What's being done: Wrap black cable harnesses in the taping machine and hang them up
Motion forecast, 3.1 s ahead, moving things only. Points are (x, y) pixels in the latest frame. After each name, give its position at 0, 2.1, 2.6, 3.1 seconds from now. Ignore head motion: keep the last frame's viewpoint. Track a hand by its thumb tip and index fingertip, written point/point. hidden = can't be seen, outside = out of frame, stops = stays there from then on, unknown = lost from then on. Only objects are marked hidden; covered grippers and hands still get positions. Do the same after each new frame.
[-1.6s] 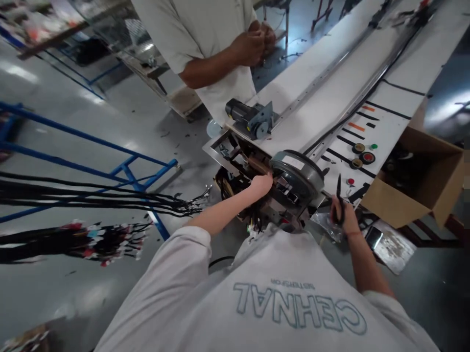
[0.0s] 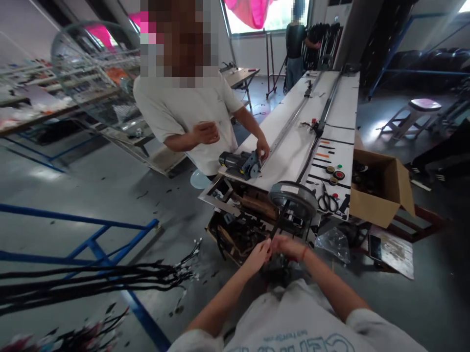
black cable harness: (283, 223) (277, 217) (277, 236) (288, 233)
left hand: (273, 231)/(270, 247) (273, 217)/(276, 228) (273, 231)/(278, 247) (296, 233)/(296, 235)

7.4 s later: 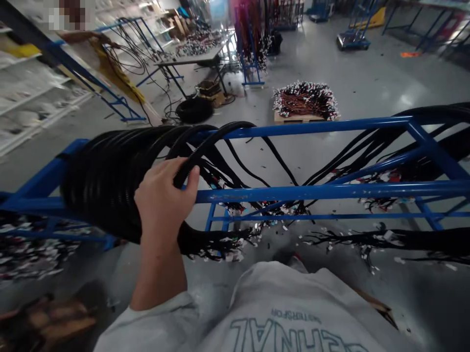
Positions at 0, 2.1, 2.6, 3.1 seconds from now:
black cable harness: (197, 154) hidden (163, 170) (163, 170)

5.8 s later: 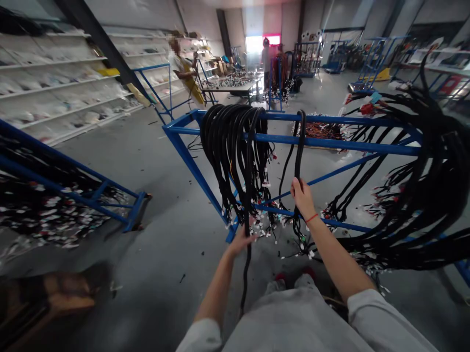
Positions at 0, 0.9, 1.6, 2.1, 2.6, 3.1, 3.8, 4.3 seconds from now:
black cable harness: (248, 235) (252, 245) (186, 245) outside outside hidden hidden hidden
left hand: (264, 226)/(259, 216) (270, 263)/(264, 260) (147, 210)/(165, 223) outside/(434, 313) outside unknown

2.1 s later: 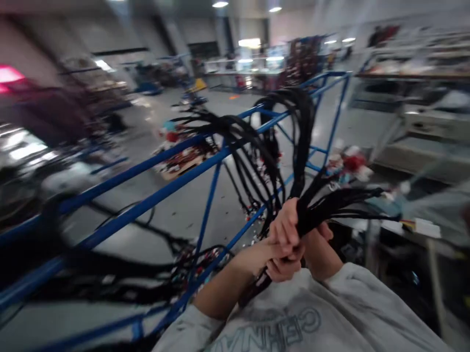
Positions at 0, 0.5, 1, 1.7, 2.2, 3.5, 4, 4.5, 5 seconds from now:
black cable harness: (303, 225) outside hidden hidden hidden hidden hidden hidden hidden
left hand: (292, 257)/(289, 268) outside unknown

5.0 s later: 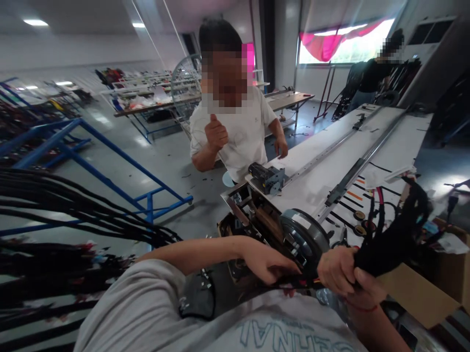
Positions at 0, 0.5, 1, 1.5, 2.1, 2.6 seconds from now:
black cable harness: (334, 274) (338, 270) (330, 276) (340, 245) (322, 231) (310, 240)
left hand: (279, 293)/(303, 292) (312, 264)/(309, 292) (313, 292)/(310, 304) (307, 266)/(308, 270) (294, 245)/(292, 249) (302, 254)/(305, 265)
right hand: (361, 271)/(355, 280) (374, 245)/(364, 263) (381, 273)/(366, 278) (367, 222)/(360, 232) (317, 232)/(313, 230) (310, 238)/(305, 239)

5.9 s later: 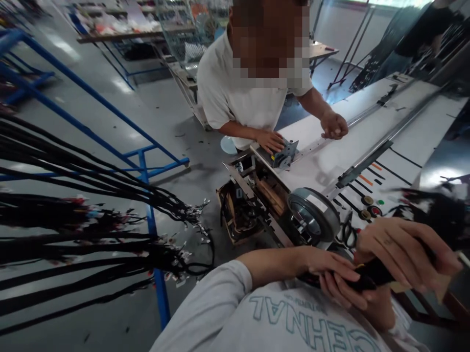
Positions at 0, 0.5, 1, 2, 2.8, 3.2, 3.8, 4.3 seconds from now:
black cable harness: (371, 274) (367, 238) (377, 236) (362, 211) (331, 212) (332, 211) (341, 236) (350, 199)
left hand: (367, 273)/(355, 282) (367, 242)/(351, 254) (361, 256)/(353, 245) (339, 232)/(328, 239) (328, 225)/(318, 233) (332, 219)/(324, 225) (334, 246)/(329, 259) (337, 223)/(328, 222)
right hand: (367, 206)/(358, 203) (397, 222)/(375, 212) (401, 217)/(395, 228) unknown

